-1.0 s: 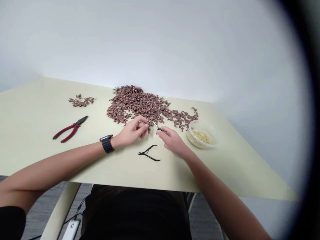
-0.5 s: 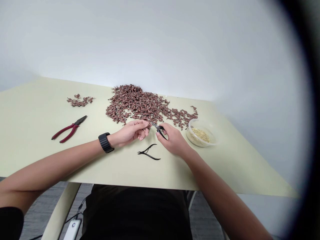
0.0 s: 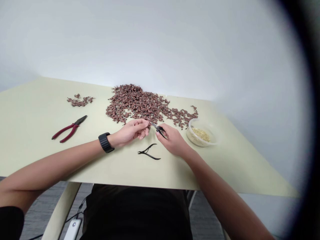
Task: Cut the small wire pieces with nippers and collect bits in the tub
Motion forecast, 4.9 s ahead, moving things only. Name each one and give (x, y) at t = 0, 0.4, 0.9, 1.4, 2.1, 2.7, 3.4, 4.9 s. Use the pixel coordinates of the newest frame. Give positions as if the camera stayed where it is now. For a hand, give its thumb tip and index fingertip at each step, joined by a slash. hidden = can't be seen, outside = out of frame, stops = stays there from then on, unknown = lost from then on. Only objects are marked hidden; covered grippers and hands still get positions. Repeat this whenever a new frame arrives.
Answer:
left hand: (149, 123)/(149, 128) (147, 129)/(148, 125) (149, 122)/(148, 128) (148, 123)/(148, 128) (145, 129)/(148, 123) (149, 123)/(148, 124) stops
right hand: (157, 134)/(158, 133) (157, 129)/(153, 137) (156, 134)/(157, 131) (156, 134)/(157, 132) (155, 128)/(153, 137) (157, 132)/(159, 133) stops

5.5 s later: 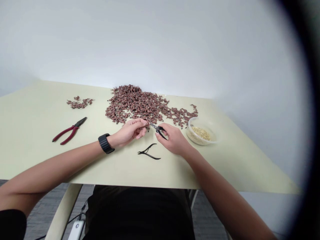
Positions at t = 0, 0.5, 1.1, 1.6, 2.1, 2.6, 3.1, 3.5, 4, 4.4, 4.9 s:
left hand: (147, 122)/(147, 126) (147, 125)/(147, 125) (148, 123)/(147, 124) (148, 123)/(147, 126) (147, 124)/(147, 127) (147, 129)/(148, 125) (148, 124)/(148, 125) (148, 124)/(147, 126) (148, 123)/(148, 127) (147, 129)/(148, 124) (147, 122)/(148, 126)
right hand: (158, 134)/(159, 132) (156, 133)/(158, 135) (158, 131)/(160, 133) (157, 134)/(160, 132) (157, 134)/(160, 133) (159, 131)/(158, 137) (158, 132)/(161, 134) (158, 134)/(161, 134) (157, 134)/(161, 135) (160, 129)/(157, 139) (157, 134)/(159, 132)

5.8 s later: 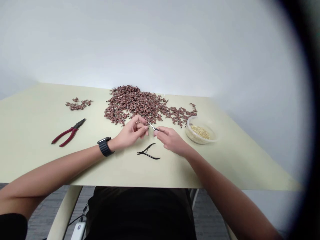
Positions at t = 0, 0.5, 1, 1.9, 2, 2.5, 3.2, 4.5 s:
small black-handled pliers: (156, 129) (161, 127) (158, 129) (160, 129) (164, 126) (156, 130) (155, 131) (158, 130)
left hand: (147, 127)/(146, 125) (146, 124)/(146, 122) (147, 123)/(147, 127) (145, 127)/(148, 122) (144, 124)/(147, 123) (146, 127)/(145, 126) (147, 130)/(146, 126) (147, 128)/(150, 131)
right hand: (155, 132)/(157, 137) (158, 130)/(160, 133) (157, 134)/(158, 132) (164, 125)/(160, 134) (166, 124)/(162, 132) (155, 134)/(154, 136) (155, 134)/(155, 138) (155, 134)/(156, 134)

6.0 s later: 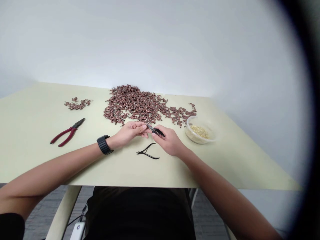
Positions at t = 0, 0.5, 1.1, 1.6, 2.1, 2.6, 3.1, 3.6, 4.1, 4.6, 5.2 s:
left hand: (147, 127)/(151, 131) (142, 128)/(147, 118) (147, 128)/(147, 122) (145, 126)/(150, 131) (144, 128)/(145, 138) (145, 132)/(143, 137) (148, 128)/(148, 134) (147, 127)/(149, 133) (143, 128)/(147, 123) (145, 128)/(149, 131) (146, 130)/(148, 132)

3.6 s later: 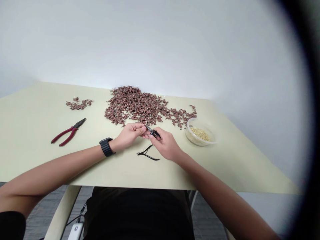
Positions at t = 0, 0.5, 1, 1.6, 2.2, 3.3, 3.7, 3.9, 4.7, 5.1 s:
left hand: (148, 128)/(150, 134) (144, 129)/(148, 124) (146, 129)/(149, 132) (147, 131)/(149, 133) (147, 131)/(148, 134) (147, 131)/(148, 135) (147, 132)/(148, 135) (146, 131)/(149, 132) (146, 130)/(148, 134) (146, 130)/(148, 136)

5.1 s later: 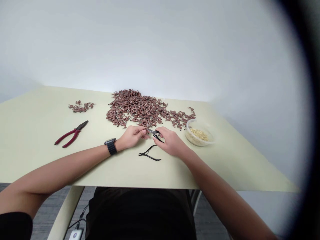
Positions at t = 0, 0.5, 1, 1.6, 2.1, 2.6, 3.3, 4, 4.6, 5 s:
right hand: (156, 139)/(157, 136) (156, 138)/(157, 136) (158, 134)/(155, 142) (155, 139)/(157, 137) (156, 138)/(157, 136) (156, 138)/(157, 136) (156, 138)/(158, 138) (156, 136)/(154, 142) (154, 138)/(156, 140) (155, 137)/(157, 140)

